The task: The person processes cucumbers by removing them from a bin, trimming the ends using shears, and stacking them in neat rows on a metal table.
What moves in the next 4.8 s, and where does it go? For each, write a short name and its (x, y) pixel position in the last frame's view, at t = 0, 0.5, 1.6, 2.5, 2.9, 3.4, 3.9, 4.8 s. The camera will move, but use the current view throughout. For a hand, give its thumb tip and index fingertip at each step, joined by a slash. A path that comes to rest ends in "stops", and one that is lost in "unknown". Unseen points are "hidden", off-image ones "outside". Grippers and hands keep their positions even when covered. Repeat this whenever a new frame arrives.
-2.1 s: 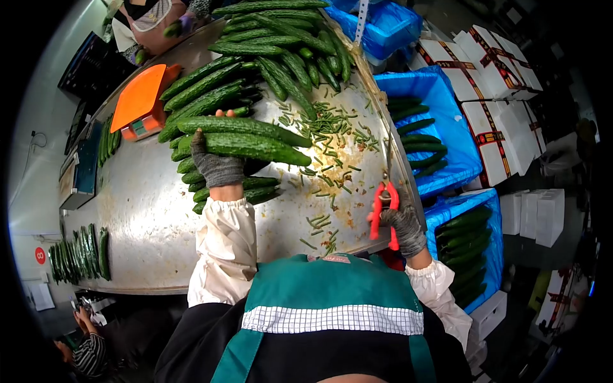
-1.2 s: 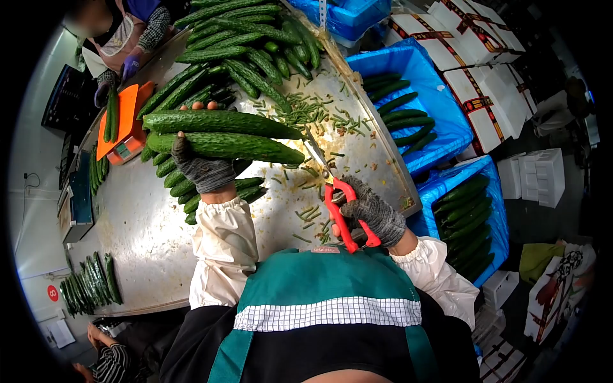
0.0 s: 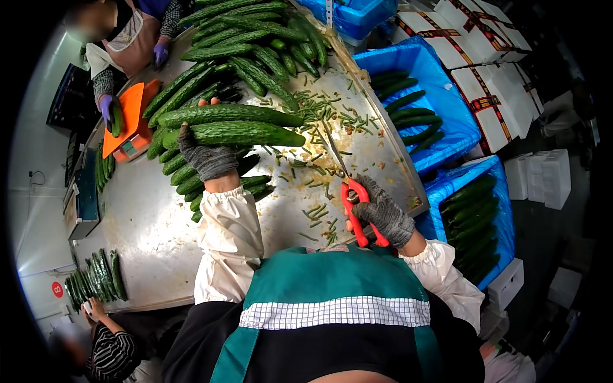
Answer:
red-handled shears: (351, 189) (360, 175) (371, 185) stops
pair of green cucumbers: (233, 125) (225, 131) (223, 138) (335, 170) (335, 172) (239, 184) (173, 159) (180, 165)
left hand: (184, 124)/(195, 104) (178, 136)/(197, 107) (182, 136)/(202, 108) (290, 158)/(320, 157) (287, 156)/(318, 154) (221, 177)/(232, 164) (160, 164)/(166, 156) (241, 220)/(212, 193)
right hand: (353, 209)/(347, 187) (360, 192)/(373, 169) (339, 194)/(355, 151) (348, 187)/(360, 157) (351, 187)/(359, 160) (298, 207)/(298, 169) (211, 164)/(204, 126) (229, 154)/(209, 125)

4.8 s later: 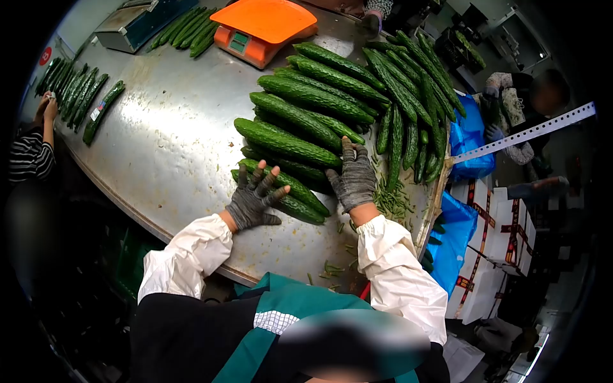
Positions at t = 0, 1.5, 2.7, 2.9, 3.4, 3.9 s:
left hand: (279, 222)/(291, 185) (287, 196)/(303, 158) (295, 194)/(313, 173) (292, 193)/(310, 170) (287, 186)/(303, 160) unknown
right hand: (332, 173)/(348, 137) (314, 180)/(320, 146) (381, 357)/(379, 362) (396, 349)/(399, 359) (394, 344)/(401, 356) (391, 343)/(392, 358)

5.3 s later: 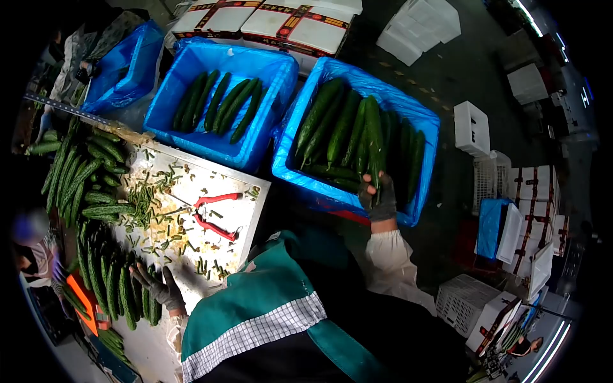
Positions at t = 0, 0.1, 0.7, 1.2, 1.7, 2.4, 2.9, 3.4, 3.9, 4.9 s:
red-handled shears: (201, 211) (201, 211) (201, 211) (201, 211) (201, 211) (201, 211) (201, 211) (200, 209) (201, 226) (194, 246)
pair of green cucumbers: (374, 139) (363, 141) (208, 209) (188, 247) (193, 260) (190, 263) (171, 266) (160, 266) stops
left hand: (162, 266)/(137, 262) (164, 255)/(137, 248) (226, 228)/(231, 220) (149, 275)/(158, 276) (144, 248)/(156, 255) (204, 283)/(180, 243) (183, 274)/(146, 256) (177, 279)/(136, 265) (175, 275)/(140, 266) (177, 277)/(141, 262)
right hand: (383, 172)/(374, 171) (379, 184)/(369, 184) (245, 250)/(237, 207) (223, 260)/(207, 235) (225, 266)/(211, 244) (204, 272)/(187, 250) (170, 214)/(173, 194) (220, 233)/(208, 206) (223, 237)/(216, 223) (222, 255)/(207, 235)

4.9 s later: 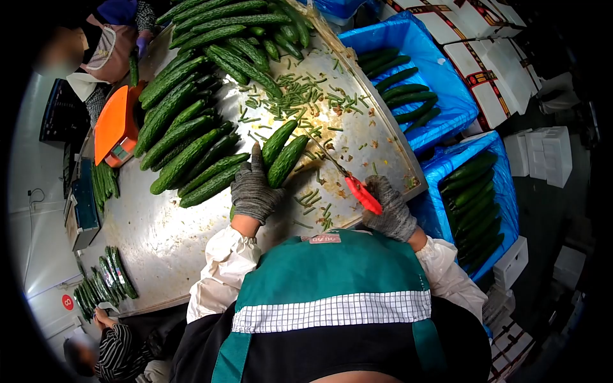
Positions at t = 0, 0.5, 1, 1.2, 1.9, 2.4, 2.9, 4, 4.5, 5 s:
red-handled shears: (351, 182) (352, 180) (349, 178) (351, 179) (358, 173) (362, 162) (365, 167) stops
pair of green cucumbers: (276, 163) (277, 166) (285, 172) (280, 174) (157, 89) hidden hidden hidden hidden hidden
single green cucumber: (468, 169) (468, 169) (468, 169) (468, 169) (468, 169) (468, 169) (468, 169) (476, 197) (416, 195) (387, 197)
left hand: (281, 189)/(253, 143) (282, 192)/(256, 148) (290, 196)/(265, 152) (289, 197)/(264, 151) (147, 115)/(144, 73) unknown
right hand: (364, 209)/(367, 183) (363, 207)/(362, 178) (360, 206)/(358, 177) (359, 206)/(358, 179) (366, 199)/(370, 170) (360, 194)/(370, 162) (432, 181)/(451, 173) (473, 230)/(458, 213) (445, 228)/(410, 226) (428, 218)/(402, 222)

